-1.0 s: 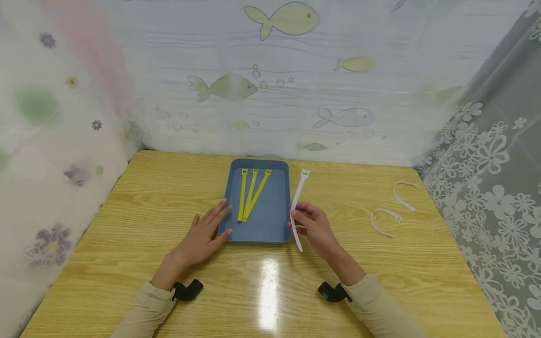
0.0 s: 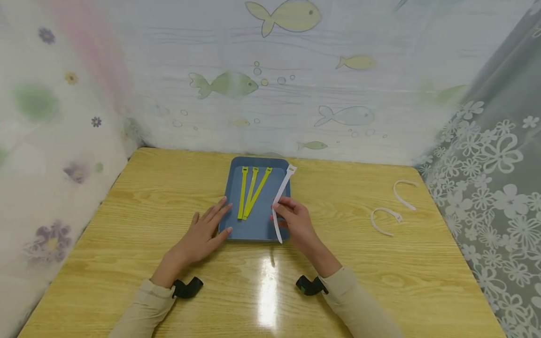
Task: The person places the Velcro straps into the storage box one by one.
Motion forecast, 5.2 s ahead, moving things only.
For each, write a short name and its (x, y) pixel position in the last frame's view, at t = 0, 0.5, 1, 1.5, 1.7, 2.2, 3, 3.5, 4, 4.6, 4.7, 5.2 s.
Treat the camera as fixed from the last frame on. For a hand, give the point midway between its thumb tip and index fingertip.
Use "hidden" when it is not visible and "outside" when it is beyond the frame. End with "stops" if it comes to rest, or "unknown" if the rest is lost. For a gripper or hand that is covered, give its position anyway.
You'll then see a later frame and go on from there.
white Velcro strap: (276, 202) (268, 195) (265, 190) (264, 194) (263, 197) (264, 198) (264, 201) (259, 207) stops
right hand: (271, 203) (264, 198) (261, 192) (260, 196) (259, 199) (260, 199) (262, 202) (261, 201) (260, 200) (260, 198) (260, 198) (265, 190)

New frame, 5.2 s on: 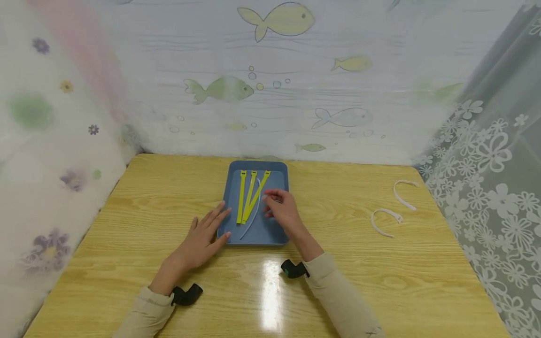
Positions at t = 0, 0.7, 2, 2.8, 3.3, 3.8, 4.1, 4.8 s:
right hand: (261, 195) (286, 182) (337, 203) (366, 210) (372, 210) (367, 213) (368, 215) (372, 215)

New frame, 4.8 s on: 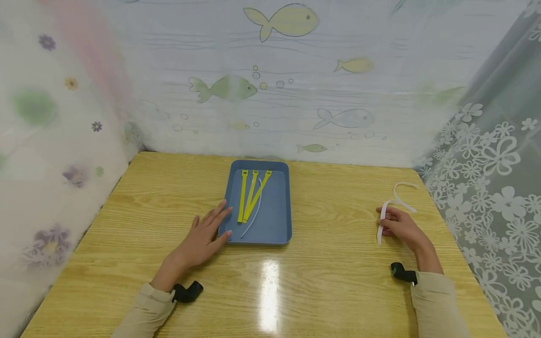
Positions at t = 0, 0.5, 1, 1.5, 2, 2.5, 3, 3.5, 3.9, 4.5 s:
white Velcro strap: (383, 214) (380, 213) (377, 214) (370, 215) (358, 210) (349, 210) (341, 212) (331, 215) (320, 216) (300, 215)
right hand: (375, 215) (375, 216) (372, 217) (366, 217) (357, 214) (349, 216) (341, 218) (331, 221) (320, 223) (302, 223)

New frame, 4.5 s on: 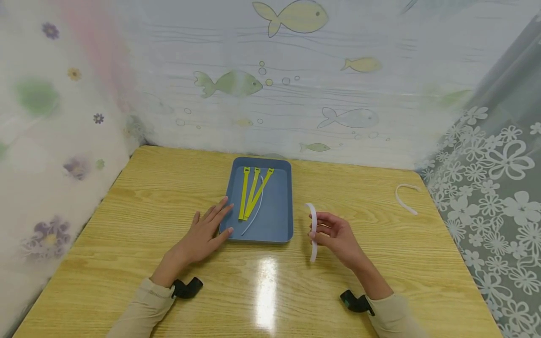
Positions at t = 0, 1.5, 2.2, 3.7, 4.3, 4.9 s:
white Velcro strap: (314, 222) (281, 202) (274, 193) (269, 198) (266, 199) (265, 200)
right hand: (308, 227) (276, 205) (269, 192) (266, 198) stops

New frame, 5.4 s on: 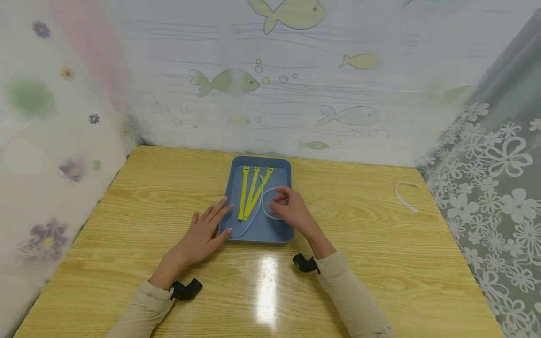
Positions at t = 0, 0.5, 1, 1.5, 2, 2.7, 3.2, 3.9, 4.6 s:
white Velcro strap: (396, 192) (396, 192) (396, 192) (396, 192) (396, 192) (396, 192) (396, 192) (398, 197) (410, 196)
right hand: (269, 197) (273, 197) (299, 194) (326, 193) (355, 193) (392, 190) (396, 190) (395, 193) (401, 195)

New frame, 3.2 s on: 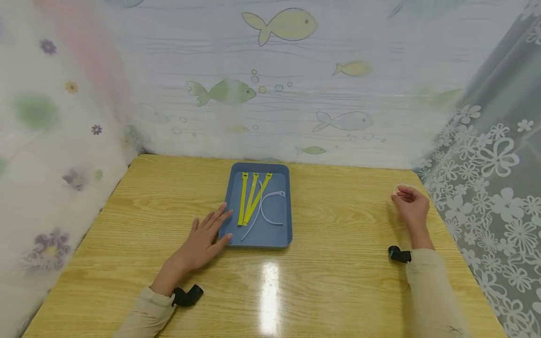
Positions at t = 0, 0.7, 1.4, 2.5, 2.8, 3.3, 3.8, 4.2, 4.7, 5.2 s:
white Velcro strap: (394, 193) (396, 199) (407, 198) (400, 197) (395, 194) (388, 195) (379, 197) (372, 200) (360, 205) (345, 211)
right hand: (392, 191) (392, 195) (398, 196) (395, 195) (389, 193) (383, 194) (373, 196) (364, 199) (353, 204) (339, 211)

